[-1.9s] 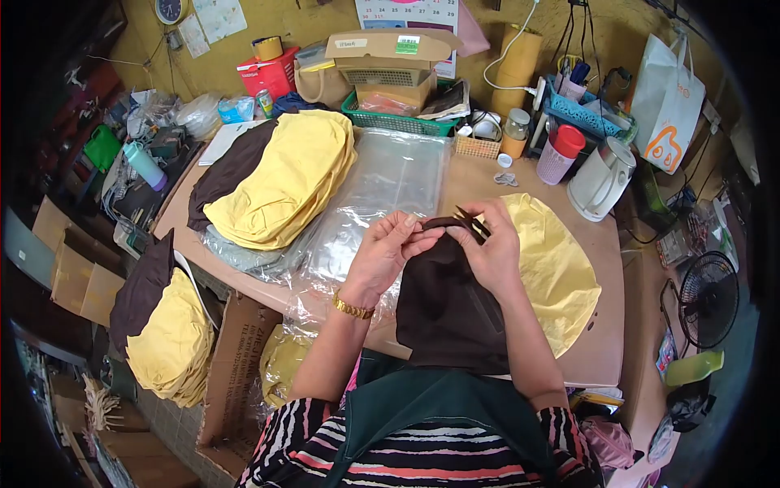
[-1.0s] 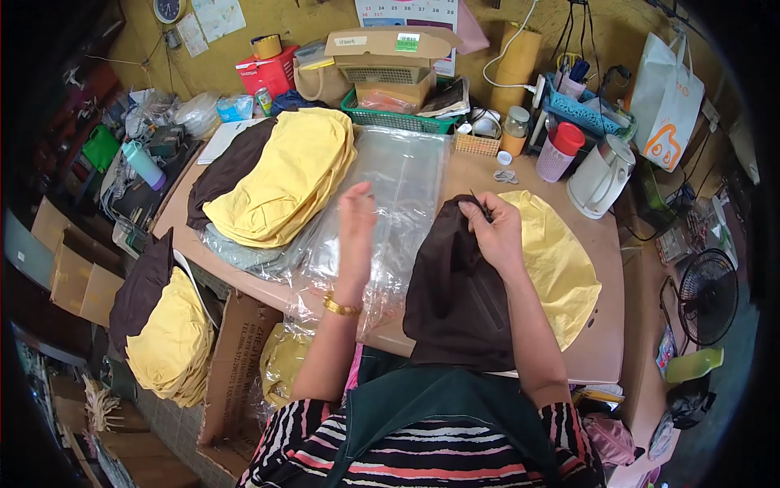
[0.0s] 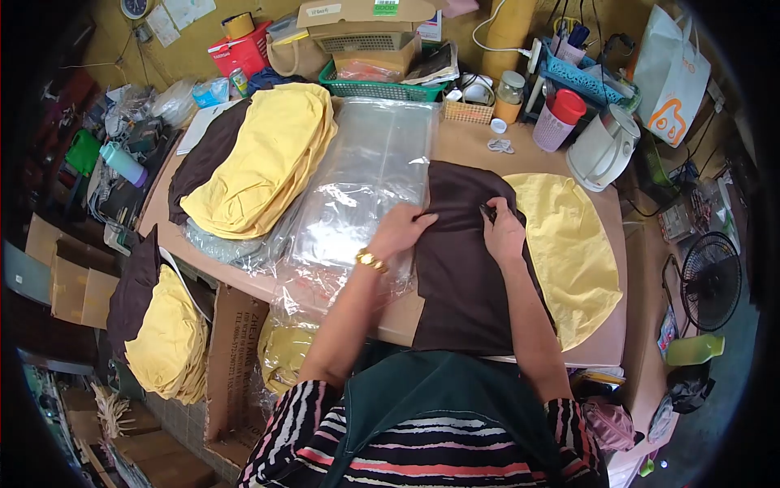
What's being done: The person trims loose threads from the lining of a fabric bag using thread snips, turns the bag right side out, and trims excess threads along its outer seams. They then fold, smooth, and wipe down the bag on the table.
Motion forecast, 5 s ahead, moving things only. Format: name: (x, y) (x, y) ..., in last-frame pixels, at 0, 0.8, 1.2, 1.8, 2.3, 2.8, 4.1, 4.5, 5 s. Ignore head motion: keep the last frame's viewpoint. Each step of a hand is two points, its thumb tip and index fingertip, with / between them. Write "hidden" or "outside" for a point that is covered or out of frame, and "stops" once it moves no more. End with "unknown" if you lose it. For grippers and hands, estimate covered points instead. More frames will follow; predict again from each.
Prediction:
black thread snips: (487, 213) (491, 218) (468, 221) (418, 228) (420, 232) (439, 200) (511, 193) (451, 224) (460, 216)
left hand: (431, 218)/(415, 224) (426, 222)/(411, 233) (395, 230)/(390, 250) (376, 208)/(383, 228) (370, 206)/(376, 228) (386, 200)/(369, 190) (417, 221)/(417, 228) (415, 223)/(415, 231) (411, 231)/(404, 237)
right hand: (485, 211)/(494, 204) (468, 222)/(489, 206) (468, 223)/(484, 207) (418, 235)/(423, 219) (419, 236)/(430, 215) (431, 199)/(446, 183) (492, 191)/(503, 183) (455, 236)/(469, 230) (454, 215)/(463, 207)

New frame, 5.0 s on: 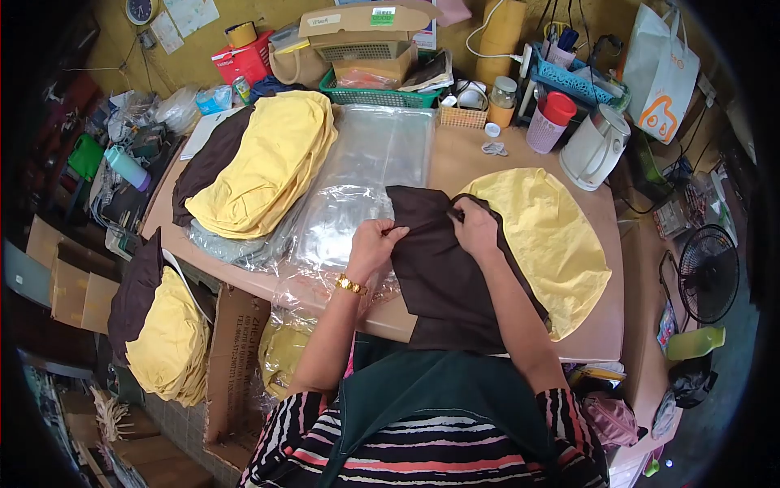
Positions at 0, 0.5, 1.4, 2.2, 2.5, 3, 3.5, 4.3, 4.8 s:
yellow fabric bag with dark brown lining: (500, 260) (504, 260) (505, 251) (521, 243) (523, 245) (533, 243) (529, 246) (512, 244) (508, 246)
black thread snips: (456, 215) (479, 203) (496, 185) (486, 211) (496, 213) (524, 199) (510, 202) (450, 255) (437, 279)
left hand: (409, 229)/(402, 235) (403, 239)/(388, 249) (405, 226)/(401, 224) (397, 262)/(399, 282) (416, 209)/(425, 209) (467, 276)/(463, 257) (384, 322)/(384, 302) (410, 275)/(407, 291) (415, 275)/(415, 291)
right hand: (450, 214)/(459, 206) (474, 199)/(481, 198) (485, 185)/(493, 182) (479, 211)/(485, 208) (487, 201)/(493, 207) (512, 192)/(506, 201) (500, 191)/(498, 202) (450, 261)/(454, 244) (436, 286)/(440, 271)

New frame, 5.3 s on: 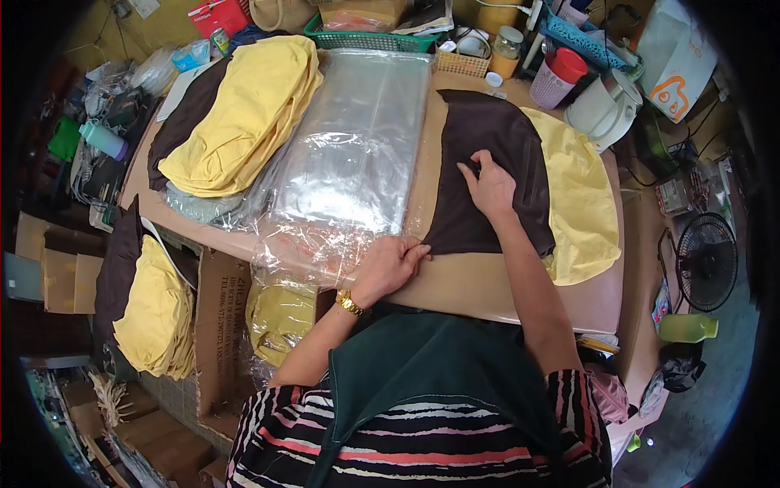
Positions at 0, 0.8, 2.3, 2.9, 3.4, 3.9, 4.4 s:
yellow fabric bag with dark brown lining: (526, 189) (522, 184) (515, 187) (509, 188) (516, 186) (471, 209) (451, 199)
black thread snips: (477, 168) (461, 223) (430, 224) hidden hidden (514, 96) (509, 89)
left hand: (430, 250)/(421, 260) (409, 214)/(423, 224) (384, 216)/(384, 225) (317, 196)/(328, 205) (426, 249)/(404, 220) (343, 239)/(331, 241) (286, 210)/(280, 212)
right hand: (463, 167)/(477, 161) (461, 225)/(471, 207) (438, 230)/(431, 212) (449, 207)/(454, 190) (467, 182)/(472, 175) (493, 97)/(494, 103) (491, 91)/(488, 93)

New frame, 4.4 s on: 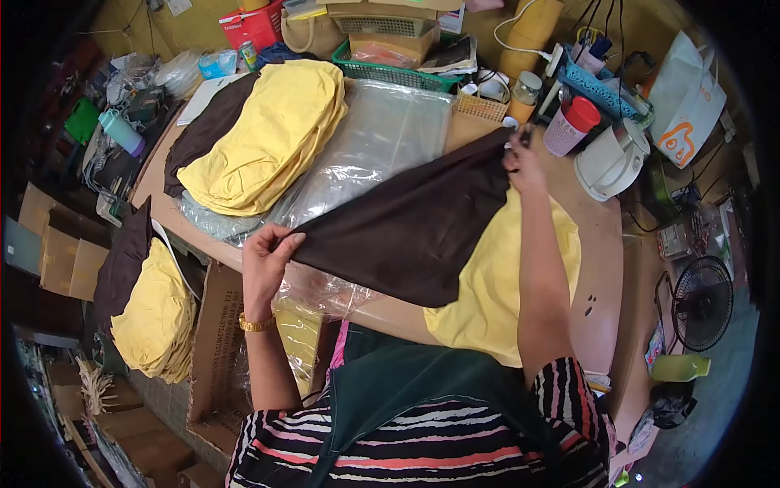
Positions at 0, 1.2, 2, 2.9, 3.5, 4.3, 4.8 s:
yellow fabric bag with dark brown lining: (463, 244) (315, 117) (427, 217) (447, 236) (452, 238) (412, 238) (406, 241)
black thread snips: (525, 138) hidden (547, 201) stops
left hand: (306, 241)/(300, 242) (53, 277)/(70, 143) (442, 306)/(437, 286) (490, 303)/(494, 229) (466, 278)/(482, 259) (437, 249)/(422, 233) (415, 232)/(409, 225)
right hand: (508, 138)/(505, 140) (614, 15)/(607, 13) (537, 236)/(538, 225) (515, 244)/(490, 231) (468, 264)/(482, 218) (471, 306)/(482, 287) (441, 339)/(453, 310)

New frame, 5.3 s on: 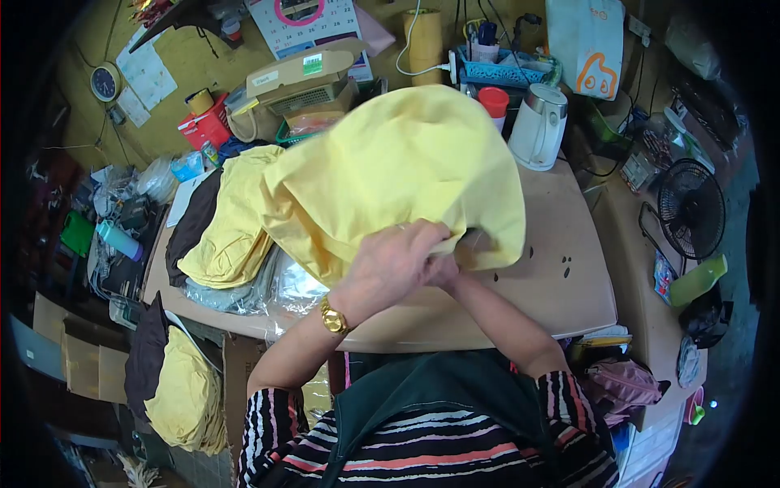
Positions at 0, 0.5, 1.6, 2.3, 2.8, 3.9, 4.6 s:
yellow fabric bag with dark brown lining: (402, 177) (413, 159) (395, 188) (383, 263) (391, 263) (369, 274) (362, 275)
black thread snips: hidden hidden hidden (477, 190) (495, 224) (470, 292) (450, 290)
left hand: (422, 250)/(433, 229) (371, 233)/(383, 220) (359, 248)/(340, 232) (393, 303)/(391, 293) (425, 281)/(442, 291) (442, 292)/(440, 287) (430, 297)/(425, 296)
right hand: (411, 253)/(401, 238) (445, 154)/(435, 147) (426, 190)/(426, 172) (482, 190)/(485, 182) (486, 231)/(484, 222) (449, 301)/(447, 298) (458, 295)/(453, 279)

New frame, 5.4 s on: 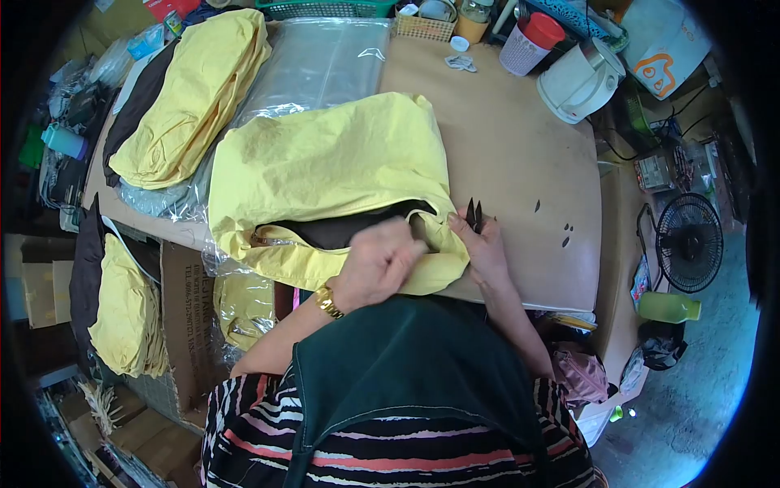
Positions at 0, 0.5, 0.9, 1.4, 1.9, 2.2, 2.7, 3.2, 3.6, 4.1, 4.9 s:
yellow fabric bag with dark brown lining: (334, 189) (336, 190) (334, 190) (332, 189) (331, 192) (332, 192) (331, 191) (355, 183) (388, 168) (421, 151) (426, 147)
black thread snips: (474, 217) (472, 221) (468, 224) (462, 220) (451, 232) (441, 230) (433, 229) (495, 208) (426, 234) (407, 165) (415, 232)
left hand: (419, 249)/(408, 252) (430, 235)/(426, 213) (418, 223)/(414, 221) (426, 233)/(419, 209) (413, 223)/(412, 214) (411, 222)/(407, 222) (413, 227)/(407, 228) (337, 280)/(328, 273) (324, 228)/(323, 215) (362, 244)/(361, 199) (378, 246)/(386, 192)
right hand: (446, 223)/(447, 223) (450, 223)/(451, 222) (448, 224)/(447, 224) (434, 227)/(432, 223) (429, 235)/(432, 233) (442, 242)/(452, 222) (438, 238)/(449, 220) (477, 214)/(484, 204) (405, 222)/(404, 209) (385, 159)/(394, 154) (387, 228)/(395, 211)

